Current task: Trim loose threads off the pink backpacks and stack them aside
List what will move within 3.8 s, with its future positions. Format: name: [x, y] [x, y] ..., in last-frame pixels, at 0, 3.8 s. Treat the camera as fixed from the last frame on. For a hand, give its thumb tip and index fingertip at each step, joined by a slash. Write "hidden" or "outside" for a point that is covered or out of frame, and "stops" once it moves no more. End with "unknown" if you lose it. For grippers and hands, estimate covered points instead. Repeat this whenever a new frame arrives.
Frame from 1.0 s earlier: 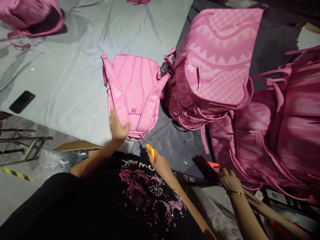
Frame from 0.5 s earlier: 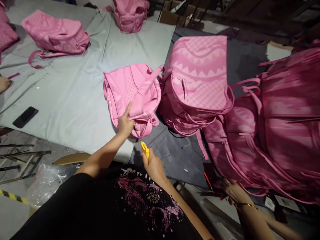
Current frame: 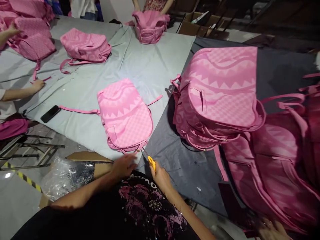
pink patterned backpack: [125, 115] [140, 123]
yellow thread snips: [151, 161] [175, 134]
right hand: [151, 165]/[151, 164] [171, 147]/[175, 150]

